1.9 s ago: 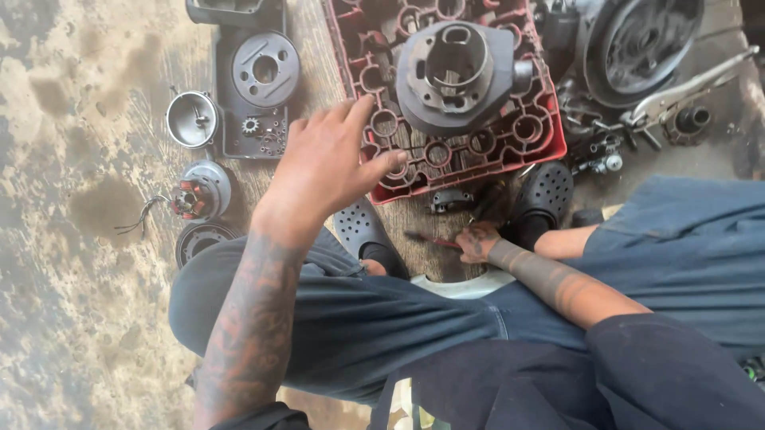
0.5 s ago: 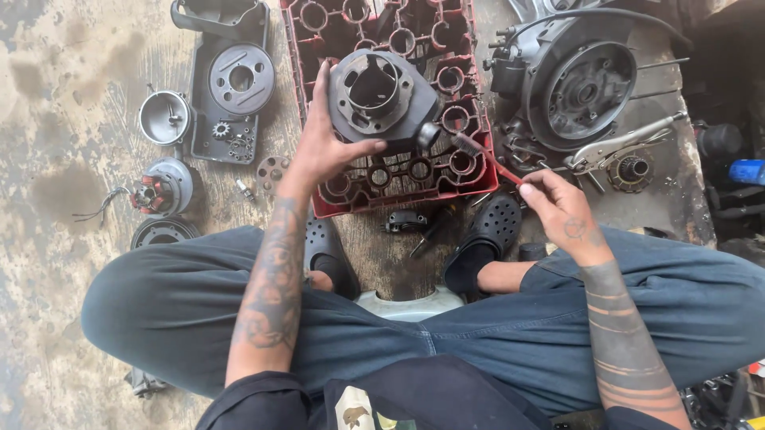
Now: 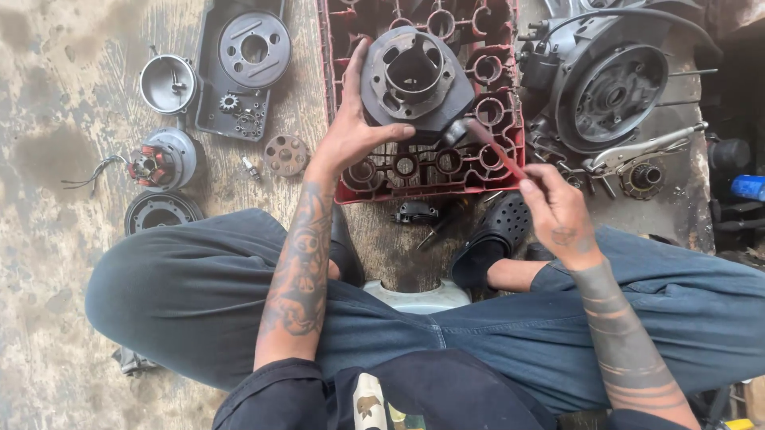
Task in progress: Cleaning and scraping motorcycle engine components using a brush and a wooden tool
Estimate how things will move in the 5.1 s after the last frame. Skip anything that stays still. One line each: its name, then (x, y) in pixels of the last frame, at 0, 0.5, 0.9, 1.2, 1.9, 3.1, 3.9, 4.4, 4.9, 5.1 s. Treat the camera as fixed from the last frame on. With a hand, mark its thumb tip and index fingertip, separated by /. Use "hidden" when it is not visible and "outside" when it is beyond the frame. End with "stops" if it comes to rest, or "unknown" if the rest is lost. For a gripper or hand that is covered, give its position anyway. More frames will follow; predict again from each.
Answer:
grey finned engine cylinder: (416, 86) (410, 84) (410, 79) (411, 81) (411, 76) (477, 97) (471, 92) (432, 88) (425, 73) (428, 78)
small red-handled brush: (502, 153) (506, 135) (542, 120) (544, 126) (489, 237) hidden (423, 263) stops
wooden wire brush: hidden hidden hidden hidden hidden hidden (757, 235) (709, 214) (500, 166) (505, 112)
left hand: (413, 135)/(366, 41) (416, 135)/(364, 45) (415, 133)/(363, 45) (416, 136)/(366, 46) (428, 126)/(356, 62) (431, 135)/(414, 75) (394, 89)/(374, 7) (413, 147)/(419, 11) (426, 130)/(397, 0) (431, 137)/(407, 8)
right hand: (526, 186)/(521, 175) (532, 155)/(529, 143) (560, 147)/(555, 134) (564, 156)/(561, 143) (525, 232)/(517, 230) (609, 331)/(609, 325) (700, 240)/(733, 236) (709, 220)/(695, 215) (488, 211)/(514, 146) (487, 168)/(517, 118)

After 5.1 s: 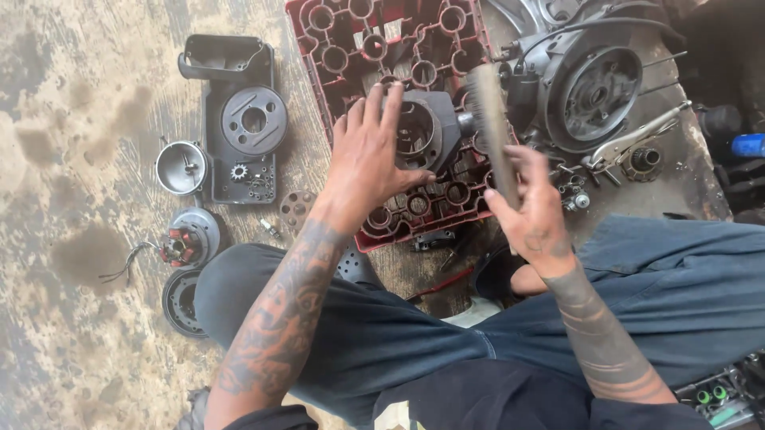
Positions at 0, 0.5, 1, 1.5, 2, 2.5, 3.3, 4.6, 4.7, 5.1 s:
wooden wire brush: (496, 149) (470, 138) (506, 200) (488, 181) (469, 115) (466, 108) (467, 102) (468, 105) (480, 130) (472, 105)
left hand: (434, 181)/(391, 80) (426, 182)/(413, 94) (428, 180)/(412, 93) (427, 176)/(412, 90) (431, 177)/(416, 88) (427, 177)/(415, 90) (428, 178)/(416, 88) (402, 182)/(410, 75) (397, 180)/(401, 72) (402, 179)/(397, 72)
right hand: (492, 200)/(508, 153) (480, 189)/(480, 143) (513, 253)/(508, 207) (492, 236)/(493, 195) (480, 170)/(481, 129) (478, 159)/(477, 118) (474, 157)/(478, 114) (478, 173)/(481, 128) (483, 194)/(490, 152) (479, 175)/(485, 131)

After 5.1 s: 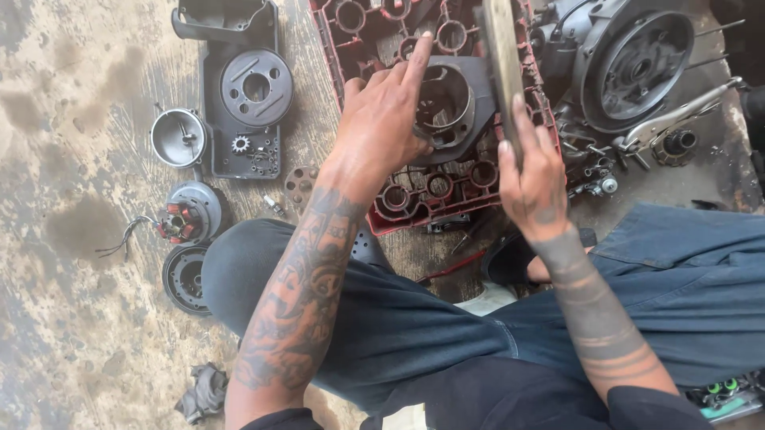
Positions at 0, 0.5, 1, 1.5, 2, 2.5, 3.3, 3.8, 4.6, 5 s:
grey finned engine cylinder: (447, 107) (446, 103) (438, 98) stops
wooden wire brush: (506, 72) (503, 65) (496, 102) (507, 141) (510, 153) (509, 126) (492, 63) (490, 63) (511, 141) (490, 54)
left hand: (419, 155)/(420, 31) (420, 151)/(416, 32) (464, 134)/(433, 42) (457, 116)/(446, 56) stops
right hand: (508, 153)/(518, 103) (501, 148)/(514, 99) (495, 164)/(503, 117) (501, 197)/(512, 154) (508, 202)/(518, 160) (512, 185)/(518, 136) (502, 134)/(509, 82) (493, 139)/(503, 89) (512, 191)/(520, 146) (501, 114)/(506, 63)

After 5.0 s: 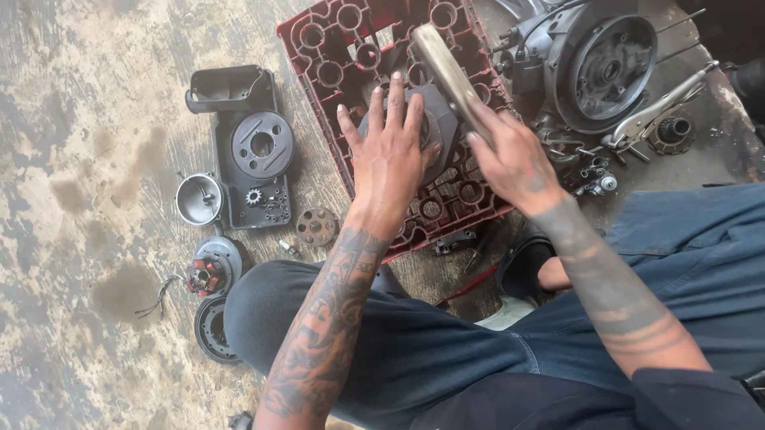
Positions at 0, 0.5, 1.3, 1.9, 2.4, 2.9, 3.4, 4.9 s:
grey finned engine cylinder: (414, 129) (414, 132) (420, 133) (423, 136) (428, 156) (419, 148) (419, 149) (428, 169)
wooden wire brush: (455, 88) (456, 99) (459, 78) (465, 67) (483, 52) (461, 45) (469, 40) (524, 118)
left hand: (434, 147)/(413, 95) (435, 147)/(414, 102) (437, 146)/(418, 97) (436, 150)/(418, 100) (437, 148)/(424, 91) (413, 110)/(393, 74) (407, 202)/(370, 148) (411, 215)/(384, 139)
right hand: (476, 139)/(472, 94) (475, 153)/(468, 116) (481, 119)/(473, 84) (472, 117)/(475, 76) (466, 106)/(470, 92) (454, 103)/(466, 87) (462, 99)/(465, 86) (529, 162)/(537, 112)

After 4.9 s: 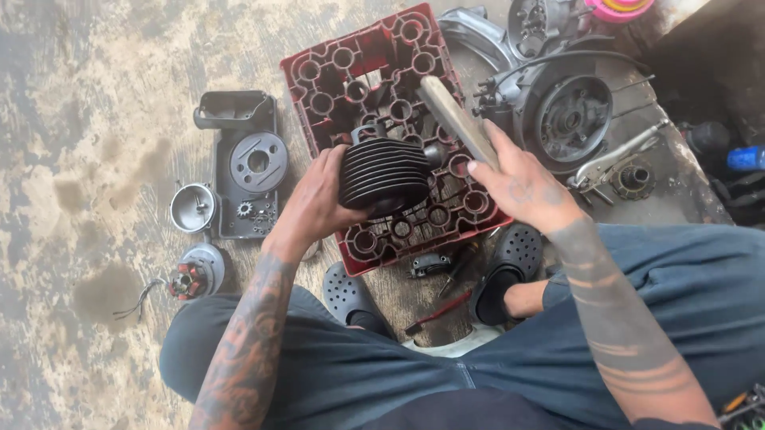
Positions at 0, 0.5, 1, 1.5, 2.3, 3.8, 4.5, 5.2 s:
grey finned engine cylinder: (385, 174) (386, 187) (387, 192) (387, 188) (382, 184) (378, 161) (381, 163) (382, 152)
wooden wire brush: (461, 129) (444, 160) (432, 145) (439, 151) (426, 147) (447, 186) (428, 173) (374, 151)
left hand: (367, 216)/(345, 145) (371, 229)/(356, 155) (365, 226)/(355, 155) (368, 228)/(356, 161) (373, 225)/(354, 157) (381, 184)/(371, 129) (372, 162)/(371, 117) (332, 132)/(360, 114)
right hand: (462, 167)/(477, 126) (459, 203)/(454, 166) (447, 185)/(439, 149) (456, 192)/(444, 156) (447, 189)/(436, 153) (458, 220)/(454, 184) (431, 218)/(434, 180) (383, 203)/(384, 162)

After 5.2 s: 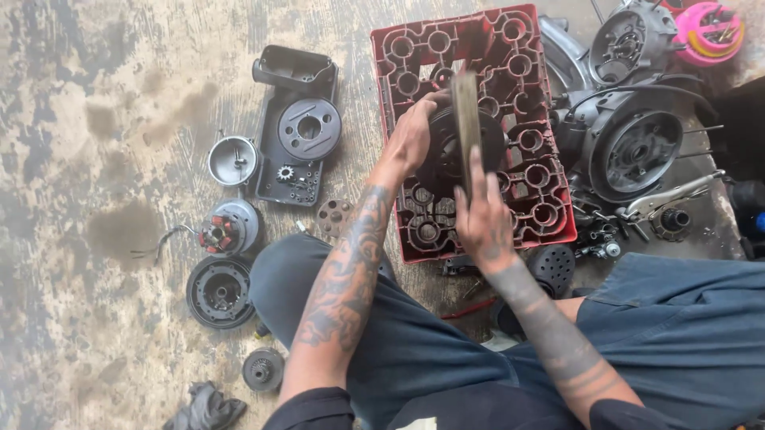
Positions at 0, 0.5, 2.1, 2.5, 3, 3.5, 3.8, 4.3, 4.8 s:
grey finned engine cylinder: (457, 143) (454, 151) (451, 140) (451, 140) (451, 140) (451, 140) (476, 142) (466, 144) (466, 143)
wooden wire brush: (469, 137) (491, 153) (662, 171) (662, 161) (640, 191) (662, 191) (584, 55) (505, 141) (526, 104)
left hand: (433, 108)/(458, 98) (412, 100)/(437, 88) outside outside outside/(658, 393) (492, 226)/(492, 216) (430, 150)/(421, 138) (430, 179)/(414, 147) (416, 172)/(415, 150)
right hand: (461, 190)/(476, 150) (484, 197)/(500, 156) (655, 233)/(674, 184) (648, 228)/(671, 183) (637, 223)/(635, 207) (664, 152)/(641, 158) (621, 91)/(606, 42) (506, 136)/(520, 125) (534, 98)/(553, 93)

